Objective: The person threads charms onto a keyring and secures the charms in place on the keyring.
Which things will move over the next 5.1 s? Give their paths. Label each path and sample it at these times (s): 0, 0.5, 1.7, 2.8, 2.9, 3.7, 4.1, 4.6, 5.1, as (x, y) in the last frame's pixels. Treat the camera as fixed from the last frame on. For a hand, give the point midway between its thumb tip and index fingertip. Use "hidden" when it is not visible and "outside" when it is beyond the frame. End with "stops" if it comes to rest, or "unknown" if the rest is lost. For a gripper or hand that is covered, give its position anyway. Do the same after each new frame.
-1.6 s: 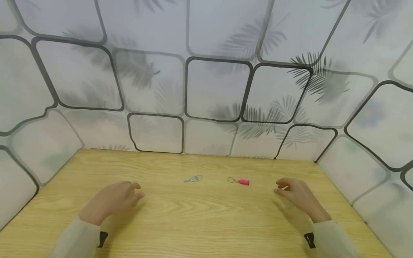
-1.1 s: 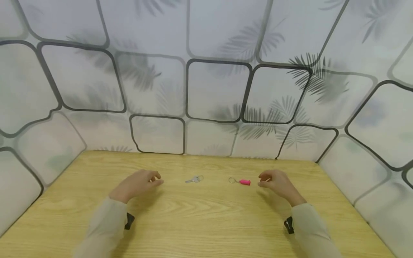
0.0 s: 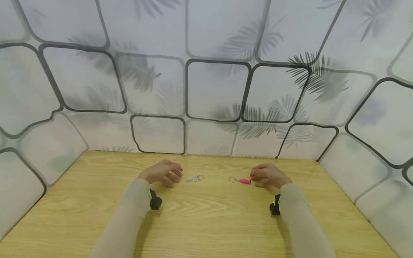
silver key with small ring: (196, 178) (196, 178) (195, 178) (188, 175) (187, 175) (188, 178) (188, 180) stops
pink charm with keyring: (243, 181) (243, 181) (241, 181) (249, 181) (249, 181) (254, 184) (256, 182) (254, 183) (259, 184)
left hand: (181, 169) (185, 172) (192, 178) (192, 179) (192, 179) (192, 177) (193, 176) (192, 177) (195, 177)
right hand: (251, 171) (247, 174) (244, 179) (249, 180) (249, 180) (247, 181) (246, 181) (247, 180) (251, 179)

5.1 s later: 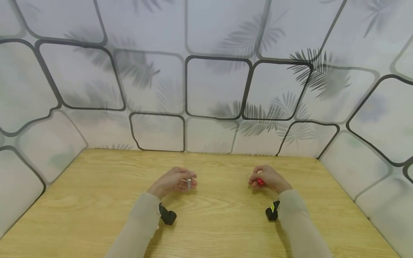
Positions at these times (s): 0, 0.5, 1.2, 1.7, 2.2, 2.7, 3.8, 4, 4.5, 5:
silver key with small ring: (189, 181) (188, 184) (190, 185) (193, 191) (197, 195) (200, 197) (203, 199) (204, 201) (207, 204) (207, 203)
pink charm with keyring: (259, 182) (258, 185) (256, 189) (254, 194) (251, 195) (248, 197) (241, 199) (238, 201) (233, 204) (234, 203)
left hand: (195, 175) (194, 177) (196, 180) (200, 185) (204, 189) (207, 191) (211, 194) (212, 196) (214, 202) (214, 203)
right hand: (252, 177) (247, 183) (244, 186) (241, 192) (237, 194) (234, 196) (228, 194) (225, 196) (221, 199) (220, 198)

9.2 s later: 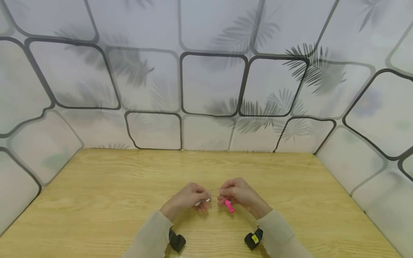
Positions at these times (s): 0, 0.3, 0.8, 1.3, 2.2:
silver key with small ring: (205, 200) (207, 202) (212, 201) (205, 190) (203, 182)
pink charm with keyring: (227, 204) (227, 203) (225, 201) (233, 198) (227, 181)
left hand: (210, 200) (211, 201) (214, 204) (208, 194) (197, 182)
right hand: (218, 192) (219, 191) (217, 189) (220, 189) (228, 179)

